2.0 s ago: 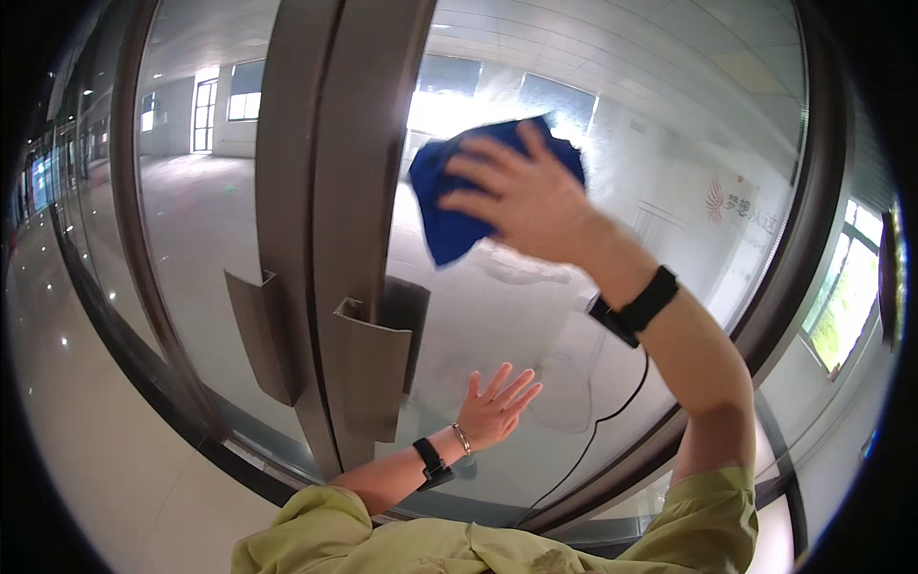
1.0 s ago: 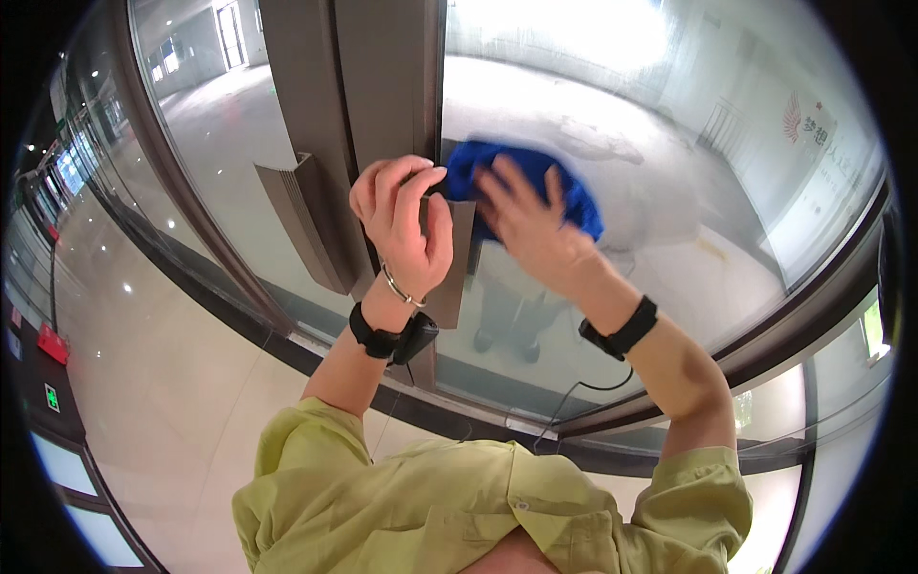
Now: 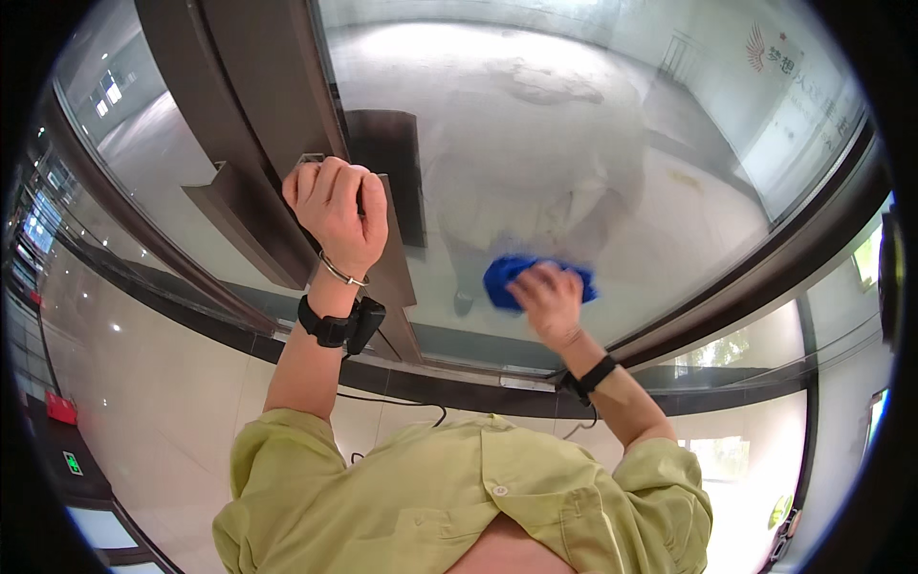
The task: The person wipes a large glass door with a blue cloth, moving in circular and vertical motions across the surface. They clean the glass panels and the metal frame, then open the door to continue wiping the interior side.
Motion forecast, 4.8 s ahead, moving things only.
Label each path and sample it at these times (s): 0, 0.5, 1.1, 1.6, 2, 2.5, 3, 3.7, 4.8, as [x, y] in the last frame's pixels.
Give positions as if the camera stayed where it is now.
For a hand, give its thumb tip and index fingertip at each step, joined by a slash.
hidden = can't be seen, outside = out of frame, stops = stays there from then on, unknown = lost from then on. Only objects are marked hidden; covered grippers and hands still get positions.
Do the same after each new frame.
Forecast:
blue cloth: [534, 281] [529, 300] [622, 303] [665, 304] [715, 280] [671, 310] [648, 317] [688, 309] [719, 300]
left hand: [367, 170]/[366, 181] [409, 156]/[406, 167] [465, 174]/[455, 173] [534, 219]/[522, 189] [651, 293]/[672, 278] [657, 272]/[678, 255] [655, 270]/[676, 258] [660, 281]/[681, 264] [662, 279]/[678, 257]
right hand: [526, 298]/[511, 282] [522, 315]/[503, 305] [613, 318]/[622, 296] [644, 314]/[679, 302] [694, 293]/[728, 275] [655, 315]/[687, 306] [633, 329]/[661, 310] [674, 315]/[706, 301] [706, 316]/[731, 297]

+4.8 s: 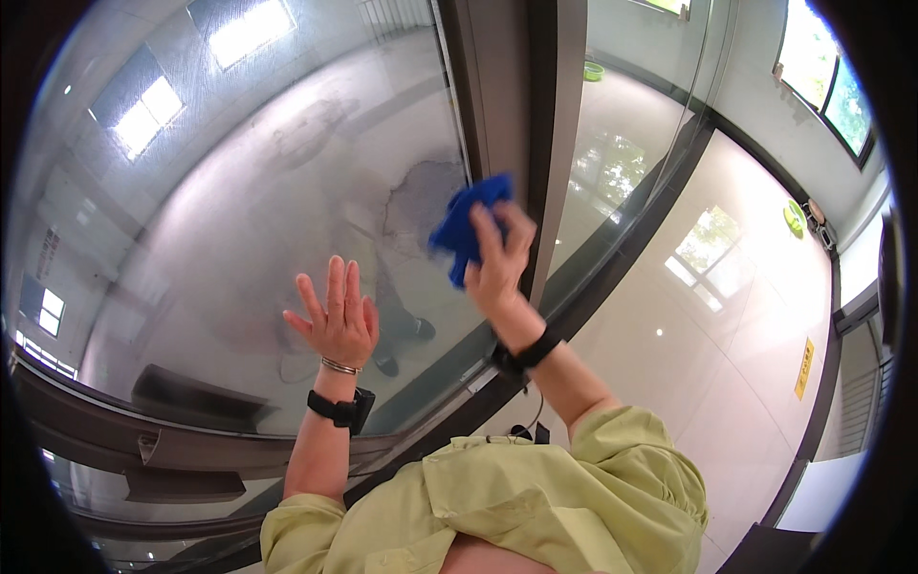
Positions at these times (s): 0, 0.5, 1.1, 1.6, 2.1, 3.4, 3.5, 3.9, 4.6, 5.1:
blue cloth: [469, 222] [504, 273] [437, 259] [415, 301] [378, 350] [179, 350] [188, 352] outside outside [306, 314]
left hand: [361, 296]/[347, 261] [361, 295]/[352, 259] [350, 303]/[350, 269] [351, 308]/[352, 273] [234, 413]/[202, 392] [206, 425]/[197, 431] [205, 425]/[198, 431] [214, 422]/[206, 426] [219, 433]/[208, 438] [213, 431]/[204, 441]
right hand: [481, 250]/[472, 209] [502, 277]/[522, 244] [452, 286]/[435, 242] [426, 318]/[397, 294] [385, 370]/[358, 374] [199, 376]/[169, 390] [216, 356]/[182, 376] outside unknown

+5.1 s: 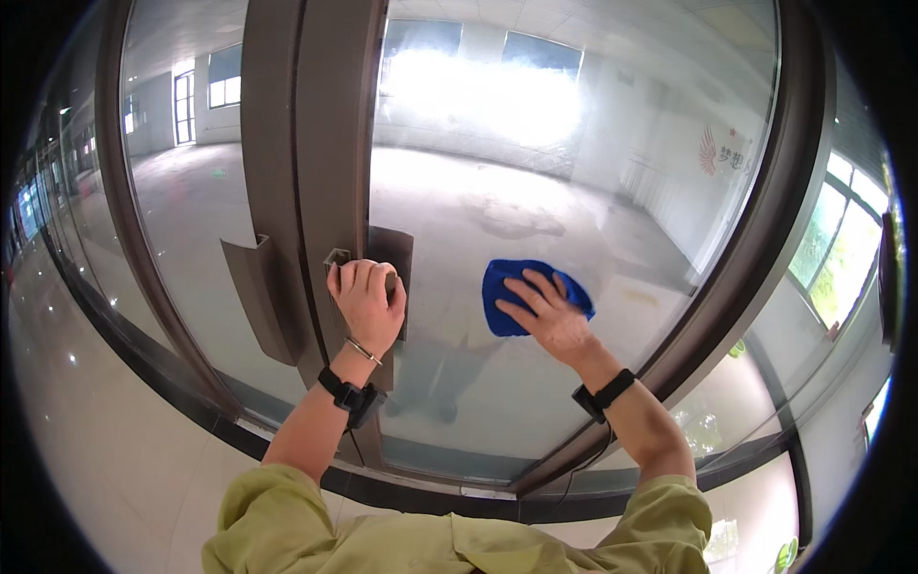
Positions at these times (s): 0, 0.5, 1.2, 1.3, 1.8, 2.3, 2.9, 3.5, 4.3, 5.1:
blue cloth: [531, 294] [460, 133] [613, 135] [457, 184] [452, 90] [716, 219] [535, 78] [485, 184] [444, 399] [433, 299]
left hand: [396, 278]/[389, 273] [417, 312]/[407, 294] [408, 310]/[393, 308] [400, 310]/[387, 310] [413, 303]/[397, 308] [412, 302]/[399, 302] [409, 304]/[395, 306] [405, 304]/[393, 306] [403, 293]/[404, 290] [329, 380]/[331, 370]
right hand: [528, 319]/[500, 301] [445, 151]/[415, 130] [599, 142]/[600, 102] [455, 208]/[408, 193] [443, 113]/[407, 86] [712, 205]/[741, 198] [528, 81]/[503, 34] [485, 203]/[452, 179] [457, 417]/[446, 389] [445, 323]/[425, 286]

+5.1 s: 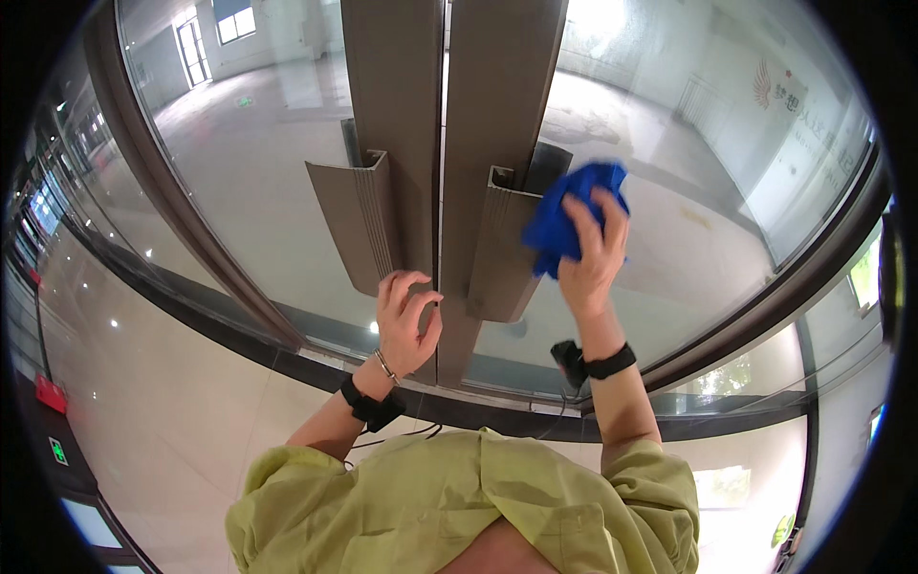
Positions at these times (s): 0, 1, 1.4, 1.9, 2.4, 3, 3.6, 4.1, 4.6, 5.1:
blue cloth: [574, 215] [476, 277] [499, 119] [514, 148] outside [405, 53] [443, 243] [447, 209] [504, 180] [461, 318]
left hand: [432, 310]/[436, 299] [494, 302]/[453, 234] [498, 149]/[530, 99] [518, 184]/[558, 150] outside [453, 72]/[443, 6] [454, 274]/[456, 228] [455, 242]/[459, 196] [504, 215]/[506, 156] [457, 324]/[450, 292]
right hand: [581, 244]/[570, 200] [496, 315]/[488, 267] [525, 244]/[533, 214] [539, 243]/[539, 228] [541, 246]/[542, 230] [550, 254]/[548, 237] [557, 201]/[552, 180] [554, 200]/[548, 180] [555, 201]/[551, 180] [548, 200]/[544, 180]

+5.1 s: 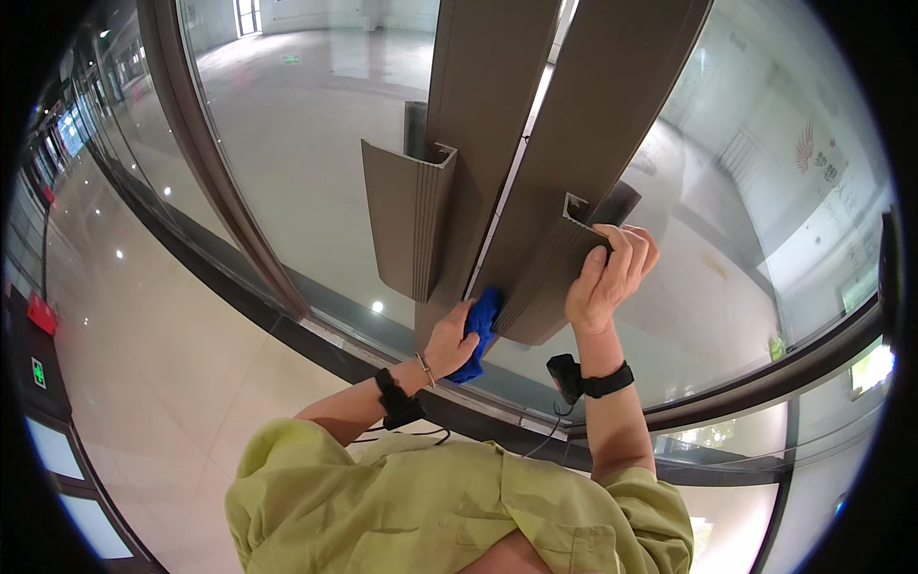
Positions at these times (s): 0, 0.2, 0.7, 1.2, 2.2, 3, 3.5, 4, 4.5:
blue cloth: [478, 330] [514, 215] [465, 300] [503, 225] [476, 306] [498, 289] [489, 315] [562, 366] [600, 428]
left hand: [473, 335]/[472, 302] [494, 252]/[514, 206] [456, 325]/[474, 293] [503, 261]/[528, 221] [473, 323]/[483, 290] [502, 300]/[488, 262] [498, 335]/[522, 331] [570, 364]/[580, 351] [604, 420]/[612, 416]
right hand: [598, 246]/[599, 225] [605, 243]/[605, 224] [604, 245]/[603, 224] [603, 244]/[602, 221] [601, 246]/[600, 224] [648, 283]/[655, 248] [615, 348]/[616, 332] [578, 370]/[582, 362] [607, 426]/[606, 420]

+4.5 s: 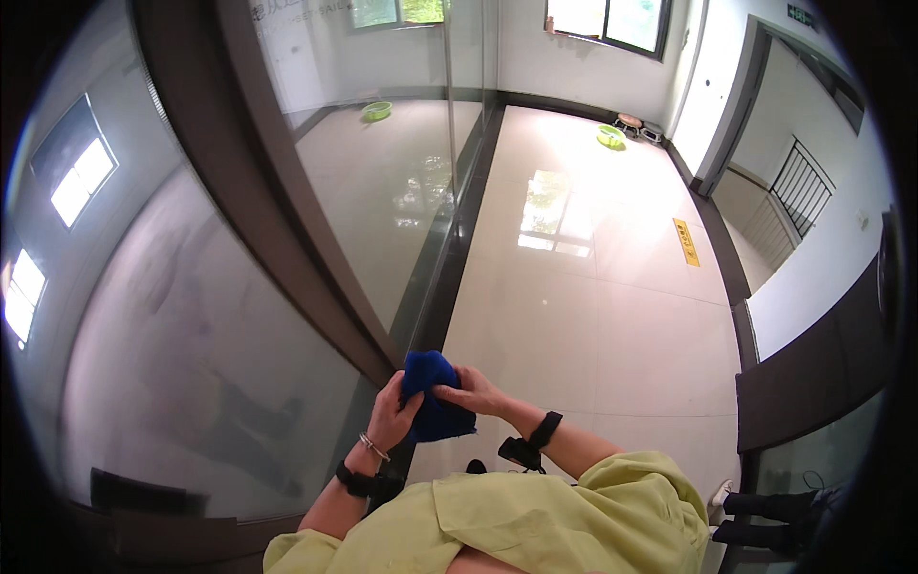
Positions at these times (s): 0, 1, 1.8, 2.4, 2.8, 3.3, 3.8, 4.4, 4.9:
blue cloth: [435, 393] [476, 188] [563, 161] [567, 117] [571, 99] [561, 83] [560, 71] [568, 58] [576, 65]
left hand: [424, 394]/[420, 378] [480, 175]/[480, 178] [562, 152]/[559, 136] [568, 105]/[567, 98] [573, 92]/[571, 86] [557, 72]/[556, 71] [558, 64]/[556, 60] [567, 53]/[564, 51] [551, 35]/[539, 28]
right hand: [433, 389]/[427, 378] [480, 188]/[489, 185] [567, 162]/[564, 165] [569, 122]/[569, 126] [574, 100]/[573, 102] [558, 82]/[556, 89] [560, 73]/[564, 72] [565, 54]/[564, 54] [578, 59]/[577, 62]

